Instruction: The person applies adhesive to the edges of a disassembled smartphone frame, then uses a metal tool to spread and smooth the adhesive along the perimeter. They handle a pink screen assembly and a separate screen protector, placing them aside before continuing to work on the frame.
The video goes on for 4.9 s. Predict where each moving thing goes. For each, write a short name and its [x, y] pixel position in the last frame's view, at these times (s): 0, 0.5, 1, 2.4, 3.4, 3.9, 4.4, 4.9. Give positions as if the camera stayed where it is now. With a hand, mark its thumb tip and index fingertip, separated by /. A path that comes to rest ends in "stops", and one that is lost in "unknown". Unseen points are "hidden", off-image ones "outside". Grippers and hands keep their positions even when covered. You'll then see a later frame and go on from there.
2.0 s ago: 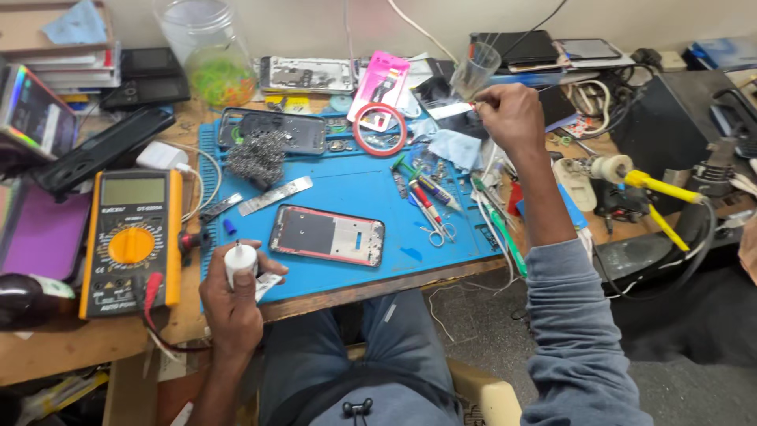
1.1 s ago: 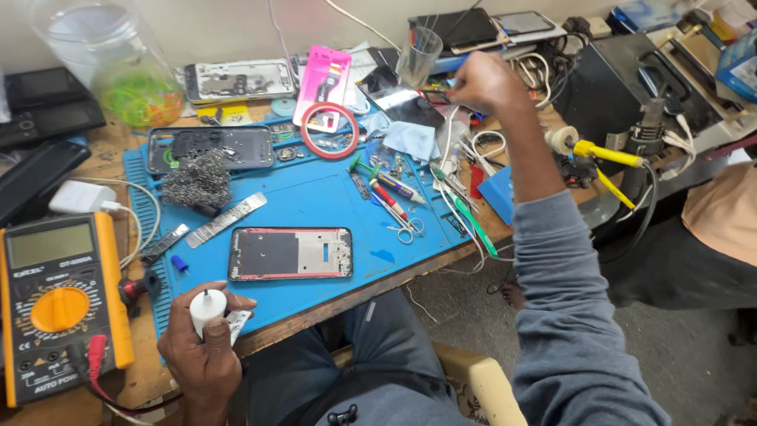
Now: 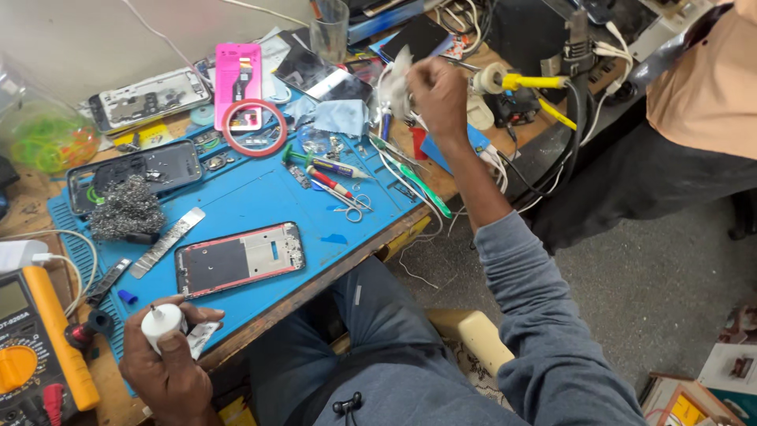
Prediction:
white glue tube: [168, 328] [283, 214] [263, 284] outside outside outside outside outside
small blue cap: [127, 296] [127, 296] [127, 296] [127, 296] [127, 296] [127, 296] outside outside
crumpled white rag: [396, 85] [314, 166] [306, 262] [208, 274] [169, 133] stops
left hand: [170, 321]/[180, 299] [274, 208]/[281, 201] [202, 291]/[247, 294] outside unknown
right hand: [406, 76]/[406, 81] [316, 160]/[303, 147] [279, 257]/[246, 249] [80, 260]/[69, 250] outside unknown

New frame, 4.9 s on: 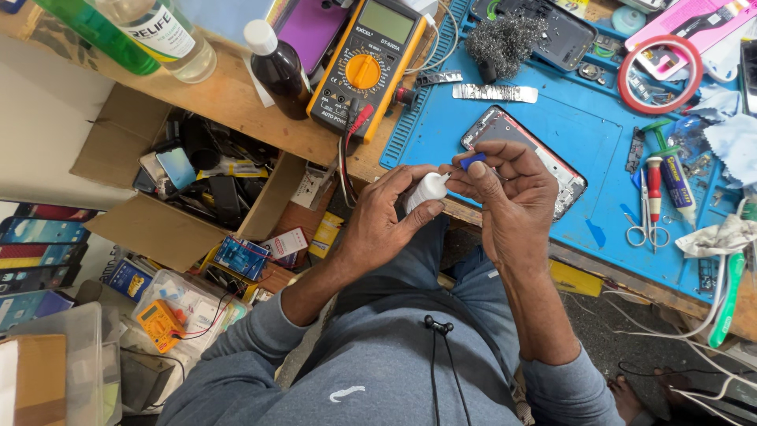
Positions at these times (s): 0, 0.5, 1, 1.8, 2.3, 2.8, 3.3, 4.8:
white glue tube: [426, 193] [444, 181] [439, 162] outside outside outside outside hidden
small blue cap: [472, 161] [486, 153] [467, 163] hidden hidden outside outside hidden
phone frame with red tape: [526, 156] [526, 156] [526, 156] [473, 128] [457, 128] [691, 9] stops
left hand: [444, 207]/[438, 171] [467, 184]/[461, 150] [414, 167]/[439, 123] [414, 21]/outside [354, 74]/[365, 36] [407, 68]/[407, 22] [448, 101]/[441, 96] [680, 179]/[677, 175]
right hand: [476, 165]/[477, 148] [500, 146]/[501, 126] [475, 146]/[465, 160] [493, 179]/[537, 100] [482, 176]/[520, 100] [615, 124]/[659, 76] [668, 193]/[680, 178] [669, 210]/[692, 181]

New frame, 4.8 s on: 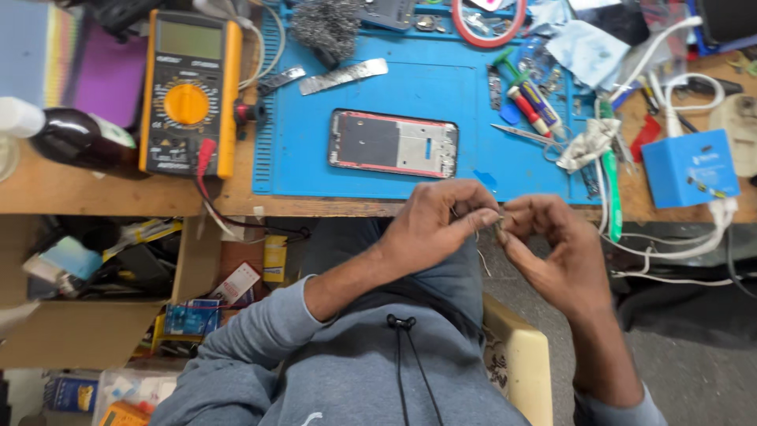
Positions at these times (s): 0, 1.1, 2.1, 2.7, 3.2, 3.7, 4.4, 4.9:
small metal tool: [499, 221] [569, 138] [520, 39] [509, 53] [503, 64] [511, 72] [522, 78] [524, 81]
left hand: [491, 215]/[491, 208] [359, 99]/outside [377, 62]/[378, 26] [406, 98]/[408, 66] [406, 115]/[405, 82] [417, 121]/[414, 91] [430, 130]/[424, 98] [433, 132]/[428, 101]
right hand: [501, 234]/[510, 202] [571, 152]/[577, 129] [530, 47]/[532, 29] [521, 52]/[520, 45] [515, 64]/[513, 56] [524, 73]/[523, 63] [535, 80]/[533, 71] [537, 82]/[535, 74]

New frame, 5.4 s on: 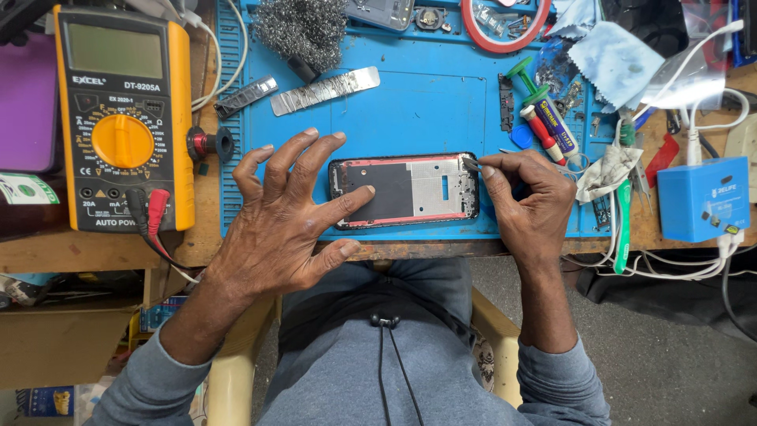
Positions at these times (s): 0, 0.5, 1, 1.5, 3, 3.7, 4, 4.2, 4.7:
small metal tool: [474, 164] [476, 173] [481, 179] [485, 184] [490, 189] [485, 189] [484, 190] [482, 188] [496, 196]
right hand: [486, 170]/[486, 162] [488, 177]/[489, 168] [493, 185]/[494, 175] [497, 191]/[497, 182] [501, 194]/[502, 183] [496, 193]/[495, 182] [494, 196]/[493, 185] [493, 194]/[491, 184] [497, 199]/[502, 189]

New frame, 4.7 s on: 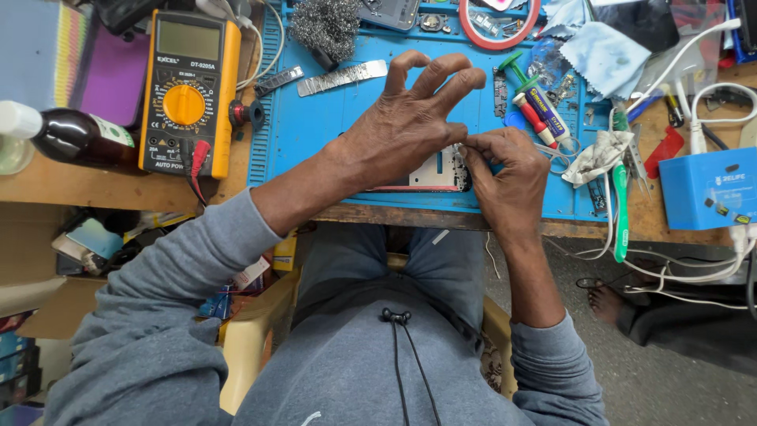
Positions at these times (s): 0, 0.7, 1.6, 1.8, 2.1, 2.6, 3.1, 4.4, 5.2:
small metal tool: [462, 144] [467, 134] [451, 139] [453, 126] [475, 136] [467, 170] [474, 178] [492, 192] [499, 199]
left hand: [439, 137]/[439, 137] [435, 119]/[430, 115] unknown
right hand: [464, 148]/[467, 137] [476, 138]/[480, 129] [460, 143]/[462, 139] [466, 133]/[466, 128] [487, 140]/[488, 137] [481, 173]/[481, 164] [486, 178]/[483, 169] [502, 193]/[502, 186] [510, 196]/[509, 190]

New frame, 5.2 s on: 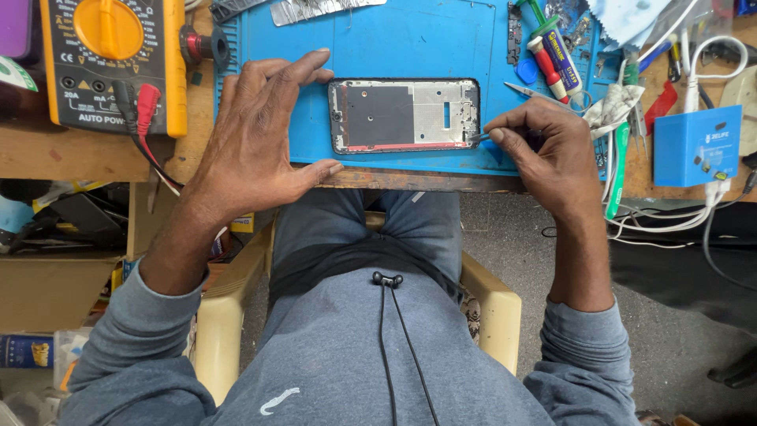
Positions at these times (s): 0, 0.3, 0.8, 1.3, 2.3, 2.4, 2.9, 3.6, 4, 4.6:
small metal tool: [480, 137] [479, 138] [482, 134] [483, 128] [525, 155] [519, 160] [527, 169] [473, 135] [468, 140] [466, 144]
left hand: [330, 174]/[321, 50] [337, 170]/[328, 49] [339, 170]/[331, 45] [342, 168]/[334, 45] [249, 130]/[234, 124] [273, 145]/[224, 90] [329, 175]/[324, 59] [289, 148]/[292, 138] [271, 170]/[284, 140] [407, 206]/[407, 157]
right hand: [492, 133]/[492, 126] [491, 136]/[490, 125] [494, 134]/[494, 123] [495, 129]/[496, 122] [536, 159]/[538, 158] [529, 161]/[532, 155] [526, 170]/[528, 164] [483, 127]/[495, 112] [477, 131]/[486, 116] [475, 133]/[485, 120]

